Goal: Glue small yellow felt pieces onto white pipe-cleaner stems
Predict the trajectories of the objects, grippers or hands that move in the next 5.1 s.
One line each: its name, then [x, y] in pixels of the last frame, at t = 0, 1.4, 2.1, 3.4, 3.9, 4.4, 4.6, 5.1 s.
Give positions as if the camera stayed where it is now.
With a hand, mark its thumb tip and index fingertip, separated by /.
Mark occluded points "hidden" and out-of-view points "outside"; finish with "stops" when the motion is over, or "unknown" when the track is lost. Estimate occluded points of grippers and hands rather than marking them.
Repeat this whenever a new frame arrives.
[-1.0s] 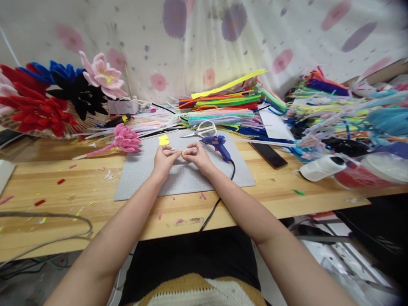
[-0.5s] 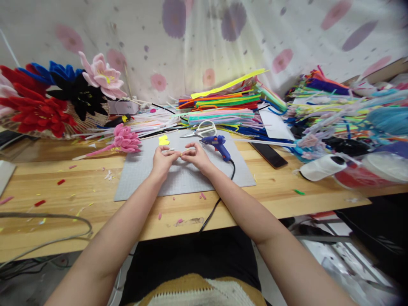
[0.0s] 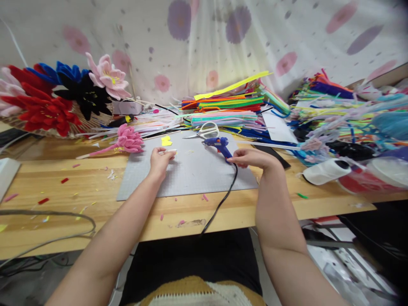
blue hot glue gun: [221, 144] [205, 152] [205, 152] [207, 152] [221, 143] stops
right hand: [226, 161]/[233, 163] [198, 159]/[204, 164] [198, 159]/[205, 164] [200, 158]/[207, 163] [212, 147]/[216, 150] unknown

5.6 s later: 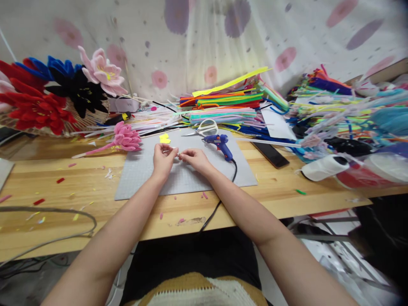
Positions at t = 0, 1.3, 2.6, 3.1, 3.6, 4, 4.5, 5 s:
short white pipe-cleaner stem: [178, 155] [181, 155] [192, 148] [192, 149] [193, 150] [193, 151] hidden hidden
left hand: [179, 150]/[168, 147] [167, 143]/[156, 143] [185, 146]/[183, 134] [181, 150]/[185, 135] [174, 139]/[172, 131] [160, 146]/[156, 141] [148, 141]/[148, 146] [150, 145]/[147, 139]
right hand: [179, 156]/[178, 159] [181, 155]/[182, 156] [198, 143]/[195, 144] [196, 155]/[190, 137] [196, 156]/[191, 138] [197, 154]/[193, 139] [183, 147]/[183, 144] [169, 142]/[167, 134]

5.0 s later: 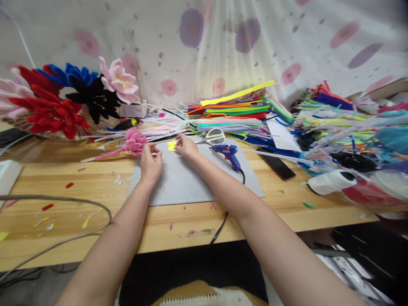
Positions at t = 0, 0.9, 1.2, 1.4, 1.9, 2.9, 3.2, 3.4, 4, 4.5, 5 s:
small yellow felt piece: hidden hidden [179, 141] [182, 154] [189, 170] stops
left hand: [160, 151]/[157, 146] [164, 155]/[164, 149] [164, 155]/[164, 148] [165, 156]/[165, 147] [176, 159]/[175, 147] [175, 157]/[169, 145] [175, 157]/[169, 145] [174, 157]/[169, 145] [176, 152]/[177, 149] [184, 155]/[181, 155] [174, 156]/[173, 156]
right hand: [177, 148]/[175, 141] [180, 145]/[179, 140] [180, 142]/[180, 139] [182, 152]/[183, 149] [192, 165]/[190, 161] [182, 152]/[181, 143] [180, 156]/[177, 146] [183, 152]/[181, 143] [183, 154]/[187, 148] [181, 157]/[185, 152] [192, 169]/[190, 161]

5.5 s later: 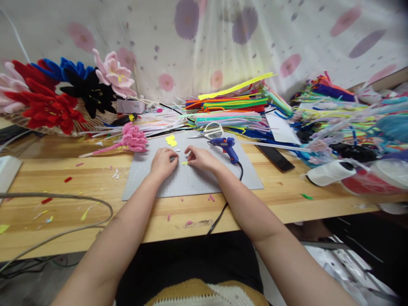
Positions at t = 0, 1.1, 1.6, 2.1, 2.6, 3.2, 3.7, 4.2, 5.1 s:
blue hot glue gun: [227, 145] [227, 145] [226, 145] [226, 141] [209, 149] [205, 151] [205, 150] [217, 145] [227, 145]
small yellow felt piece: [186, 163] [177, 153] [181, 161] stops
left hand: [177, 158]/[179, 158] [178, 148]/[172, 147] [182, 162]/[182, 154] [174, 159]/[174, 161] [176, 154]/[172, 150] [177, 154]/[173, 149] [178, 154]/[173, 149] [179, 152]/[171, 148] [172, 151]/[166, 147]
right hand: [191, 162]/[185, 155] [219, 163]/[222, 163] [227, 153]/[235, 153] [217, 146]/[219, 146] [201, 153]/[204, 159] [197, 156]/[200, 158] [198, 157]/[200, 158] [209, 149]/[212, 153] [207, 162]/[211, 162]

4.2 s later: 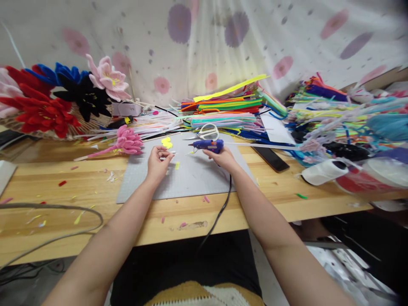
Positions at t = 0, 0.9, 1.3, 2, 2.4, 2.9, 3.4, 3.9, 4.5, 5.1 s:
blue hot glue gun: [211, 146] [221, 146] stops
small yellow felt piece: [177, 166] [177, 166] [177, 166] [177, 164] [180, 158] [183, 158] [181, 156] [180, 155] [175, 155] [174, 158]
left hand: [174, 154]/[166, 150] [167, 153]/[160, 150] [165, 152]/[158, 149] [164, 152]/[157, 149] [167, 153]/[160, 150] [171, 153]/[165, 150] [173, 155]/[167, 147] [170, 154]/[161, 148] [173, 153]/[164, 147] [172, 152]/[160, 146]
right hand: [204, 150]/[207, 155] [202, 164]/[206, 163] [180, 166]/[176, 163] [181, 163]/[180, 162] [180, 161]/[180, 156] [182, 156]/[186, 154] [181, 155]/[185, 153] [182, 153]/[184, 152] [174, 156]/[180, 153] [172, 157]/[180, 152]

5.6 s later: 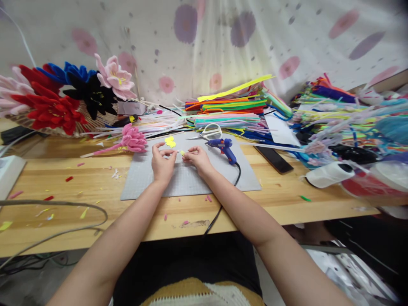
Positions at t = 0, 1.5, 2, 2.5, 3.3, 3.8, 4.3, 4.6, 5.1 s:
left hand: [176, 152]/[165, 144] [177, 152]/[172, 147] [184, 156]/[178, 150] [181, 153]/[173, 147] [181, 152]/[176, 148] [181, 152]/[174, 148] [180, 151]/[173, 148] [179, 150]/[177, 148] [181, 154]/[172, 148]

